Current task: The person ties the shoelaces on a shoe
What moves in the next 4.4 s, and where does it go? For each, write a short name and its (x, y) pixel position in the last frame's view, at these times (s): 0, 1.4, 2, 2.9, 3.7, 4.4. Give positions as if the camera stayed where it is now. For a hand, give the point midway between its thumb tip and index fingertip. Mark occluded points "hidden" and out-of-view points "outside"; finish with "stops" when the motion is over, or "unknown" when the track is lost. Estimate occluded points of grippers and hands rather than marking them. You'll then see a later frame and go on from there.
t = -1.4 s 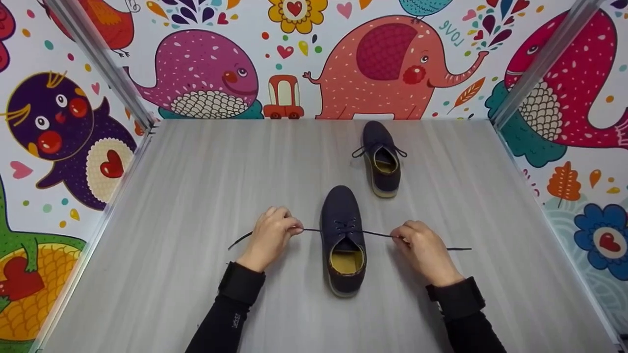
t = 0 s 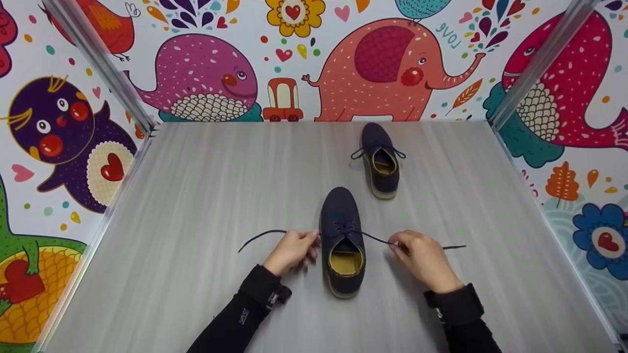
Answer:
dark navy shoelace: (343, 231) (345, 231) (344, 231) (344, 228) (329, 216) (325, 214)
left hand: (319, 242) (321, 212) (322, 216) (324, 225) stops
right hand: (391, 251) (387, 248) (378, 238) (375, 179) (318, 200) (327, 238)

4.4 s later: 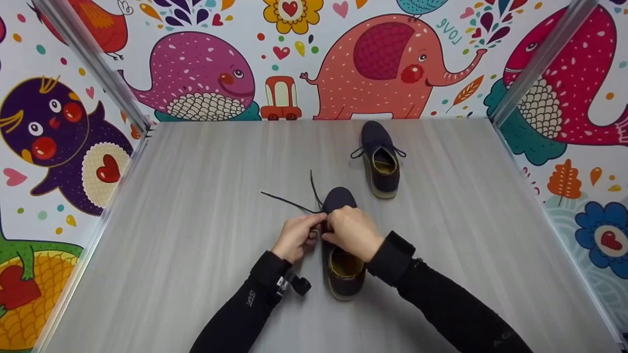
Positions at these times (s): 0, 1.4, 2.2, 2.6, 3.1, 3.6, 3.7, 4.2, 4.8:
dark navy shoelace: (325, 216) (324, 222) (323, 226) (322, 221) (324, 219) (328, 221) (330, 222) stops
left hand: (324, 222) (305, 244) (272, 264) (284, 254) (295, 233) (322, 239) (327, 240) (332, 247) (317, 225)
right hand: (328, 240) (344, 222) (346, 218) (341, 216) stops

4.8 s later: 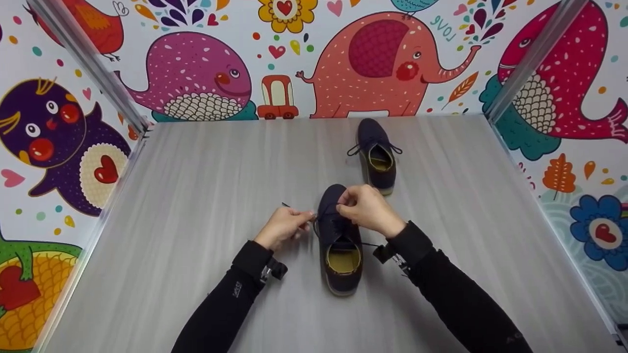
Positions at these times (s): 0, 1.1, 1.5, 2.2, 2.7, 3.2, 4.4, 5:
left hand: (314, 222) (331, 242) (321, 233) (333, 229) (331, 232) (332, 224) stops
right hand: (338, 212) (339, 213) (340, 214) (339, 213) (338, 217) (334, 232) (344, 228) (339, 226)

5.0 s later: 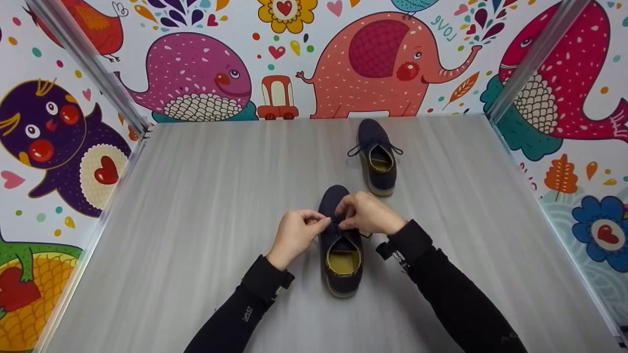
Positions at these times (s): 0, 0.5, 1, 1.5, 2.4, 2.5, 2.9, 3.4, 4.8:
left hand: (329, 226) (331, 232) (342, 248) (334, 234) (332, 230) (330, 231) (325, 231) (312, 231) (297, 237)
right hand: (339, 227) (340, 224) (344, 222) (344, 225) (345, 230) (343, 241) (345, 242) (359, 232) (375, 235)

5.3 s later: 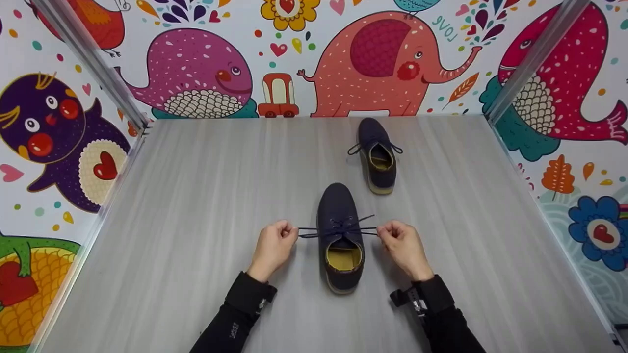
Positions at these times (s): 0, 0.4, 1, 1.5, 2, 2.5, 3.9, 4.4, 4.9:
left hand: (294, 238) (296, 239) (301, 230) (294, 231) (288, 236) (292, 234) (329, 255) stops
right hand: (379, 237) (378, 240) (373, 239) (380, 241) (383, 241) (383, 238) (360, 267) (356, 266) (355, 261)

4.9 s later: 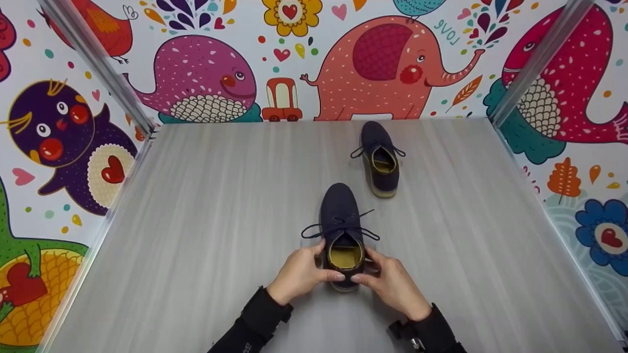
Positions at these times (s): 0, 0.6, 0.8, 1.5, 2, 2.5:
navy shoe with yellow lining: (341, 236) (340, 219) (337, 210) (330, 174) (329, 165) (329, 164)
dark navy shoelace: (342, 226) (341, 210) (338, 200) (331, 165) (329, 157) (329, 156)
left hand: (333, 260) (332, 241) (330, 230) (325, 190) (323, 180) (323, 178)
right hand: (357, 264) (353, 244) (350, 234) (340, 194) (336, 184) (336, 183)

